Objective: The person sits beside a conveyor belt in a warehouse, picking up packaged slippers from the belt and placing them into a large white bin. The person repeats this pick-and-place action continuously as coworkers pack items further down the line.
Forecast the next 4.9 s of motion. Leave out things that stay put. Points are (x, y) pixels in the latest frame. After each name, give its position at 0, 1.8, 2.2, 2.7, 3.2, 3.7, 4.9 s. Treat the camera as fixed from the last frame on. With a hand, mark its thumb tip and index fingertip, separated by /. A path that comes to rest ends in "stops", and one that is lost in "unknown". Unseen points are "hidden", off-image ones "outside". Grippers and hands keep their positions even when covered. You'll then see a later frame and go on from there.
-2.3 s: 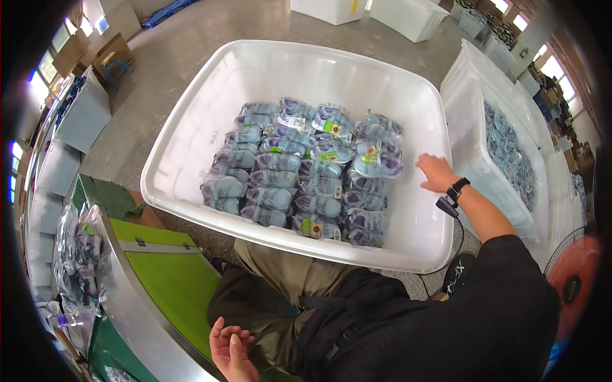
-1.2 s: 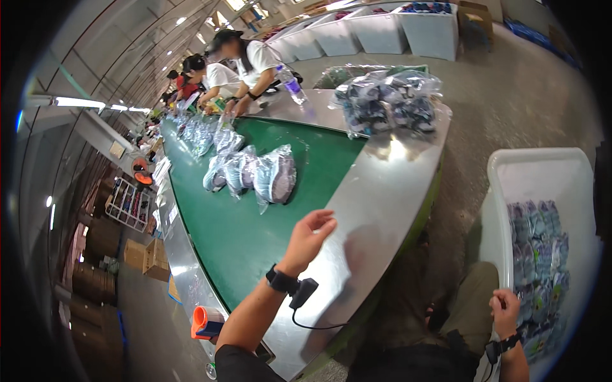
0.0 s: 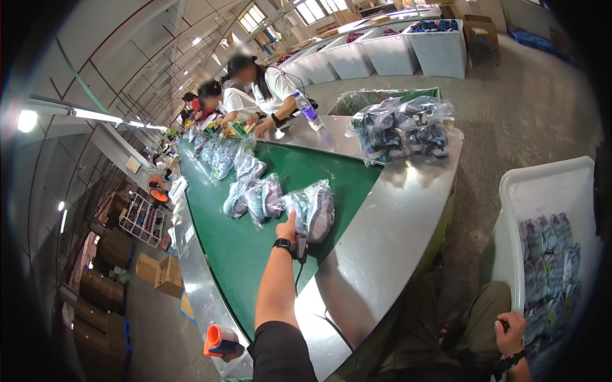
bagged pair of blue-purple shoes: (312, 210) (519, 331) (534, 364) (542, 359) stops
bagged pair of blue-purple shoes: (266, 199) (266, 199) (266, 199) (266, 199) (266, 199) (278, 208) (357, 250)
left hand: (297, 212)/(293, 223) (470, 339)/(474, 313) (463, 336)/(471, 317) (440, 329)/(448, 314) (313, 225)/(308, 218) (278, 219)/(275, 227) (341, 259)/(328, 247)
right hand: (498, 324)/(502, 322) (487, 354)/(501, 340) unknown

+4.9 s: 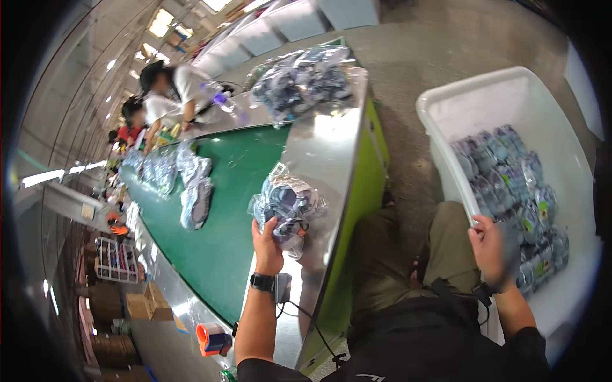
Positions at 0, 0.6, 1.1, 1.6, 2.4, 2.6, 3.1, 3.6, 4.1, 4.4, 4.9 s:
bagged pair of blue-purple shoes: (286, 207) (427, 213) (519, 224) (530, 284) (505, 286) (510, 286) stops
bagged pair of blue-purple shoes: (196, 203) (196, 203) (196, 203) (196, 203) (196, 203) (196, 203) (196, 203) (214, 209) (241, 220) (246, 220) (309, 207)
left hand: (274, 220)/(263, 213) (364, 241)/(365, 220) (428, 255)/(417, 215) (402, 248)/(402, 229) (357, 247)/(357, 231) (335, 236)/(335, 221) (230, 208)/(220, 205) (238, 217)/(213, 214) (219, 242)/(243, 236) (225, 229)/(241, 220) (272, 223)/(295, 210)
right hand: (471, 233)/(473, 219) (406, 283)/(395, 266) (485, 248)/(490, 219) (515, 329)/(520, 312) (493, 311)/(494, 301) (502, 284)/(503, 276) (482, 217)/(483, 203) (476, 216)/(477, 207) (472, 216)/(473, 207) (470, 215)/(472, 206) (427, 242)/(431, 214)

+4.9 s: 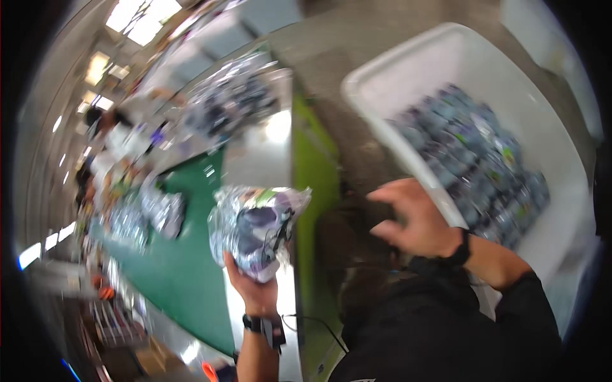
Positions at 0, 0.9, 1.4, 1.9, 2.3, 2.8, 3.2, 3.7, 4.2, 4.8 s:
bagged pair of blue-purple shoes: (255, 227) (485, 182) (459, 214) hidden hidden hidden hidden hidden (473, 208) (473, 208)
bagged pair of blue-purple shoes: (165, 212) (165, 212) (165, 212) (165, 212) (165, 212) (182, 213) (200, 242) (204, 229) (282, 231) (351, 227)
left hand: (227, 253)/(246, 233) (336, 267)/(329, 246) (317, 266)/(314, 250) (260, 249)/(258, 237) (198, 220)/(187, 218) (207, 226)/(190, 224) (184, 263)/(195, 243) (192, 242)/(202, 233) (257, 260)/(267, 240) (320, 264)/(292, 236)
right hand: (383, 231)/(378, 201) (483, 220)/(484, 193) (469, 234)/(464, 216) (450, 172)/(445, 164) (423, 181)/(421, 167) (423, 181)/(420, 168) (421, 181)/(418, 168) (421, 178)/(419, 167) (358, 231)/(350, 202) (392, 221)/(374, 208)

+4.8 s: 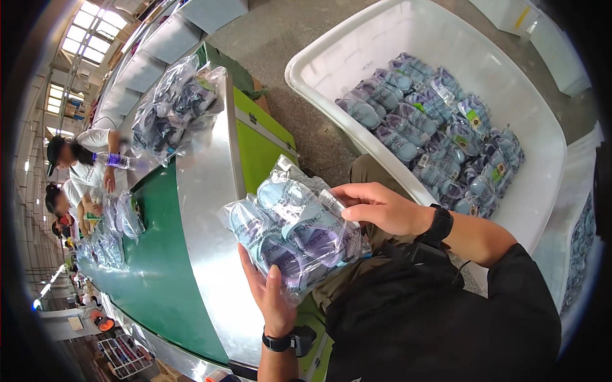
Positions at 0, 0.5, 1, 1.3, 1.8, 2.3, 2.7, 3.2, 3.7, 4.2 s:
bagged pair of blue-purple shoes: (295, 229) (365, 186) (458, 133) (457, 150) (453, 150) (448, 156) (446, 156) hidden hidden hidden
bagged pair of blue-purple shoes: (130, 214) (130, 214) (130, 214) (130, 214) (130, 214) (130, 214) (130, 214) (130, 214) (130, 214) (147, 209)
left hand: (276, 269)/(246, 242) (280, 254)/(251, 230) (240, 254)/(238, 244) (237, 255)/(235, 246) (233, 257)/(231, 250) (231, 255)/(228, 250) (234, 260)/(229, 253) (238, 244)/(242, 235) (160, 217)/(160, 216) (150, 210)/(146, 215)
right hand: (344, 212)/(323, 200) (376, 175)/(363, 159) (487, 132)/(483, 125) (466, 152)/(470, 140) (454, 148)/(466, 134) (446, 160)/(455, 144) (441, 159)/(453, 143) (399, 148)/(392, 136) (395, 150)/(387, 135) (400, 152)/(396, 136)

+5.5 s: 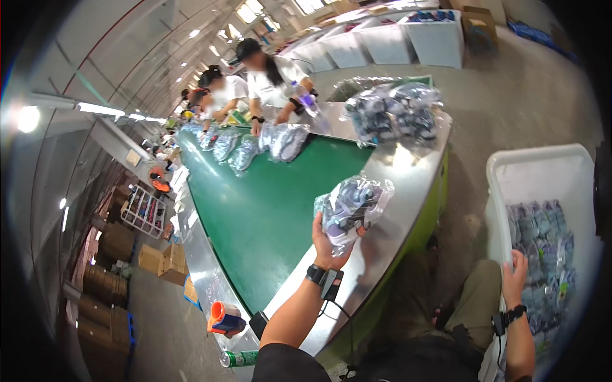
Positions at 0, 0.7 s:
bagged pair of blue-purple shoes: (352, 208) (440, 266)
left hand: (318, 212)/(344, 203) (371, 269)/(400, 261)
right hand: (507, 266)/(512, 252) (469, 284)/(470, 256)

